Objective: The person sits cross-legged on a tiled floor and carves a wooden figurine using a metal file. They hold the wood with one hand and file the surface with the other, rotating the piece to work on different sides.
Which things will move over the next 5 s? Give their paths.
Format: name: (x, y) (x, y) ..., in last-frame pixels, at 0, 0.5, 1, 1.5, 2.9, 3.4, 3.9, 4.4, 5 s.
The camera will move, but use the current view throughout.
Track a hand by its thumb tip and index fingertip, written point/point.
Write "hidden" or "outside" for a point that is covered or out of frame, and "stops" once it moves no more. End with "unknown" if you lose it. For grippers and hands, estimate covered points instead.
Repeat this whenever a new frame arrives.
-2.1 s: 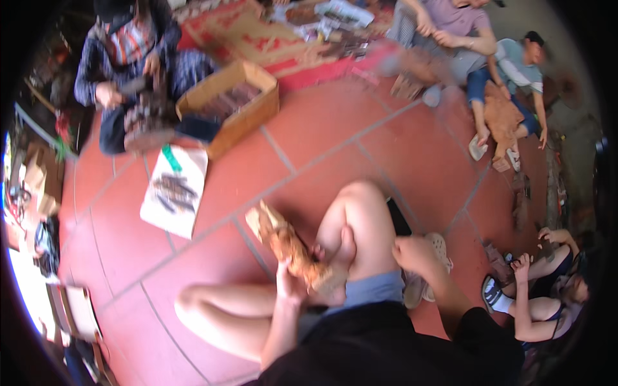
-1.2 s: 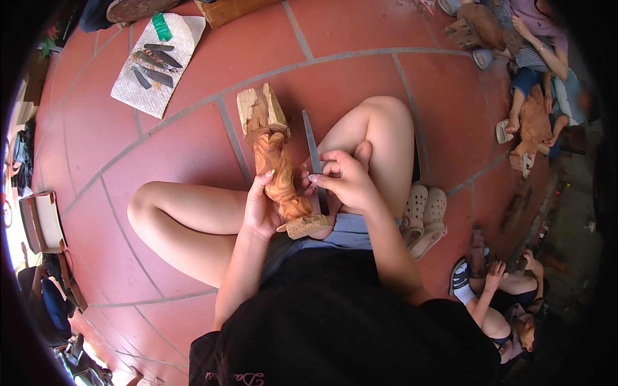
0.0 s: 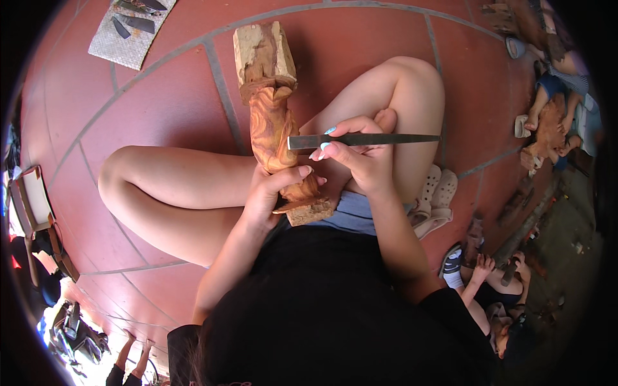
carved wooden figurine: (276, 130) (278, 137) (272, 140) (269, 139) (236, 162) (236, 168) (244, 178) (237, 172) (265, 138)
flat metal file: (363, 140) (371, 117) (366, 135) (341, 221) (281, 235) (277, 232) (281, 257) (295, 259) (386, 146)
left hand: (306, 170)/(308, 151) (277, 154)/(301, 155) (241, 152)/(296, 149) (241, 152)/(288, 144) (219, 177)/(254, 166) (218, 185)/(252, 170) (227, 199)/(255, 180) (219, 191)/(251, 178) (268, 153)/(292, 162)
right hand: (332, 142)/(335, 136) (351, 106)/(333, 121) (306, 140)/(306, 136) (292, 188)/(294, 169) (239, 208)/(238, 205) (249, 230)/(246, 226) (254, 245)/(248, 242) (250, 243)/(244, 238) (346, 148)/(330, 144)

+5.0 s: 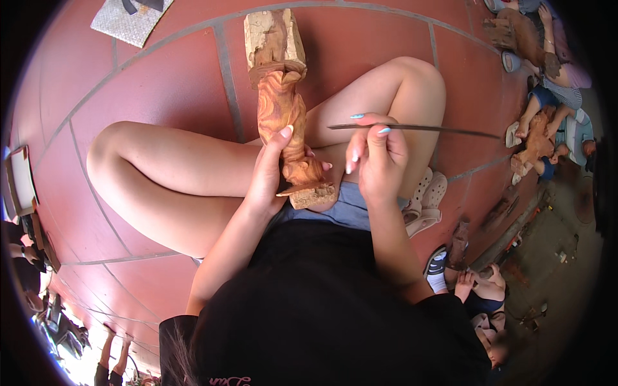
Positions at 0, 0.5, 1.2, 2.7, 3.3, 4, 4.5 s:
carved wooden figurine: (282, 114) (300, 112) (286, 117) (284, 125) (281, 130) (281, 136) (289, 131)
flat metal file: (413, 127) (390, 111) (375, 192) (375, 205) (372, 215) (376, 211) (379, 204)
left hand: (285, 129)/(306, 142) (328, 170)/(326, 138) (318, 178)/(294, 135) (318, 186)/(295, 140) (314, 192)/(290, 145) (315, 198)/(291, 148) (324, 191)/(298, 142)
right hand: (375, 126)/(357, 122) (350, 108)/(332, 99) (318, 158)/(325, 162) (317, 166)/(324, 170) (312, 177)/(319, 180) (320, 181)/(324, 179) (326, 177)/(328, 174)

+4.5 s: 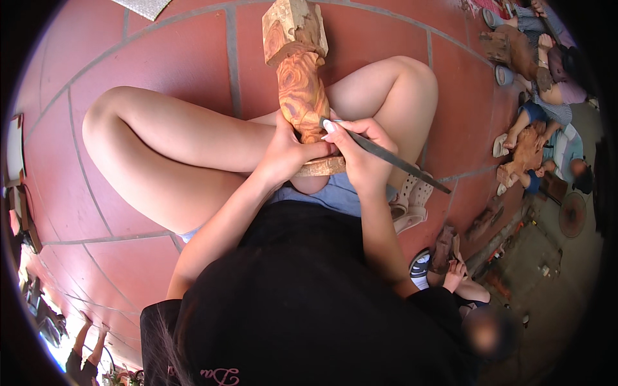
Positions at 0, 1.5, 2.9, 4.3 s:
carved wooden figurine: (302, 90) (319, 99) (317, 113) (315, 90)
flat metal file: (384, 155) (405, 108) (398, 124) (359, 72)
left hand: (331, 146)/(308, 103) (292, 99)/(333, 123) (308, 123)/(325, 142) (325, 137)/(305, 99)
right hand: (336, 128)/(338, 126) (371, 91)/(360, 83) (353, 123)/(352, 127) (337, 94)/(338, 94)

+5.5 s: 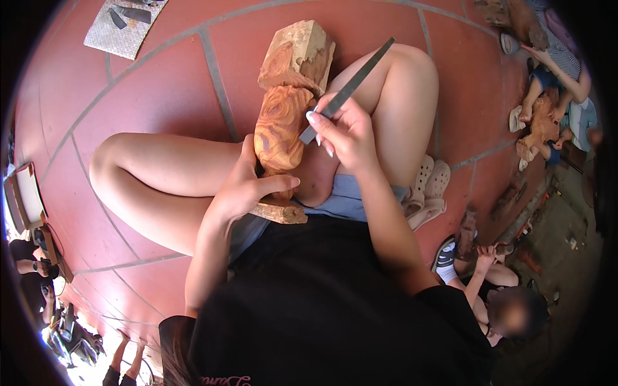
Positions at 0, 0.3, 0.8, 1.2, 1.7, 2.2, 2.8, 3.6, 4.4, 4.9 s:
carved wooden figurine: (285, 124) (281, 125) (269, 124) (262, 119) (255, 122) (251, 128) (235, 134) (235, 139) (260, 123) (310, 92)
flat metal file: (348, 91) (339, 95) (363, 81) hidden hidden hidden (273, 99) (289, 105) (354, 124) (456, 135)
left hand: (296, 180)/(275, 141) (293, 181)/(272, 143) (275, 182)/(268, 145) (262, 182)/(269, 151) (260, 182)/(265, 151) (218, 143)/(274, 147) (207, 146)/(248, 150) (209, 152)/(250, 148) (221, 134)/(276, 135) (286, 76)/(333, 89)
right hand: (313, 114)/(319, 110) (305, 120)/(311, 116) (322, 101)/(329, 99) (536, 346)/(514, 350) unknown

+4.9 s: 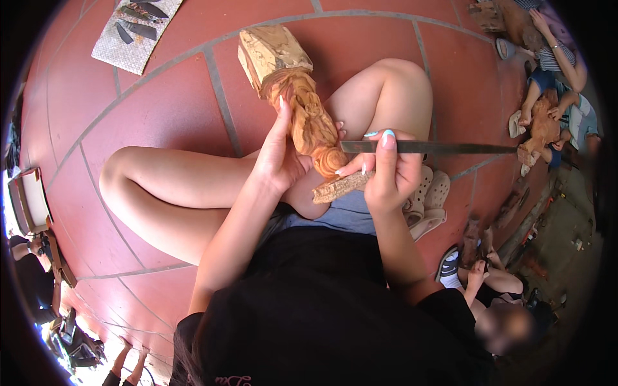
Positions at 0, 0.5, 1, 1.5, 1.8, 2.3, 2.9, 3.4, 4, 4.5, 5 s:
carved wooden figurine: (303, 114) (257, 117) (239, 117) (224, 131) (224, 130) (226, 129) (223, 131) (222, 132) stops
flat metal file: (427, 148) (381, 79) (334, 121) (294, 146) (298, 148) (297, 151) (294, 153) (288, 163) (292, 157) (290, 165) (292, 166)
left hand: (282, 100)/(324, 110) (261, 116)/(286, 104) (237, 116)/(267, 103) (218, 131)/(246, 117) (221, 127)/(244, 117) (220, 128)/(249, 115) (222, 127)/(244, 119) (217, 131)/(246, 119) (214, 133)/(243, 122) (217, 134)/(246, 122) (221, 132)/(242, 123)
right hand: (390, 139)/(374, 136) (321, 77)/(323, 68) (272, 130)/(286, 127) (246, 144)/(254, 142) (252, 140)/(260, 142) (250, 139)/(260, 144) (248, 142)/(258, 150) (244, 147)/(253, 151) (246, 144)/(253, 154) (247, 148)/(251, 156) (246, 148)/(253, 152)

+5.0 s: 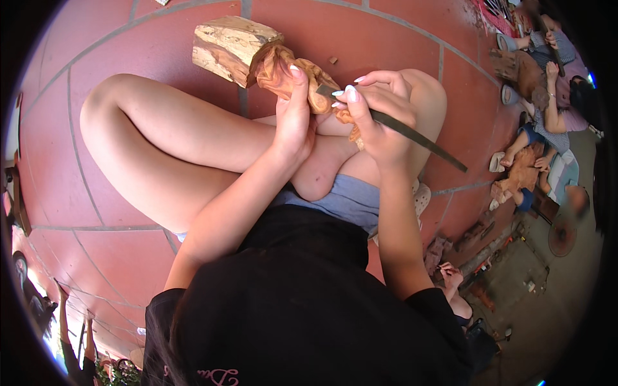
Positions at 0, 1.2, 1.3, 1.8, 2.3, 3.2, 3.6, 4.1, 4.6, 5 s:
carved wooden figurine: (286, 76) (280, 79) (285, 79) (283, 81) (275, 84) (317, 67) (331, 80) (325, 108) (330, 112) (335, 121)
flat metal file: (396, 125) (405, 126) (399, 127) (407, 128) (378, 138) (424, 95) (412, 125) (404, 118) (424, 145) (423, 155)
left hand: (295, 68)/(312, 71) (284, 71)/(308, 73) (288, 72)/(313, 74) (287, 73)/(310, 75) (279, 77)/(303, 79) (356, 92)/(331, 67) (350, 113)/(331, 88) (337, 148)/(331, 121) (345, 148)/(336, 120) (352, 159)/(334, 127)
right hand: (349, 91)/(348, 99) (349, 99)/(346, 112) (356, 94)/(350, 106) (350, 100)/(348, 112) (330, 104)/(334, 117) (416, 75)/(393, 73) (398, 118)/(390, 111) (379, 112)/(370, 102) (372, 134)/(381, 133) (384, 133)/(380, 143)

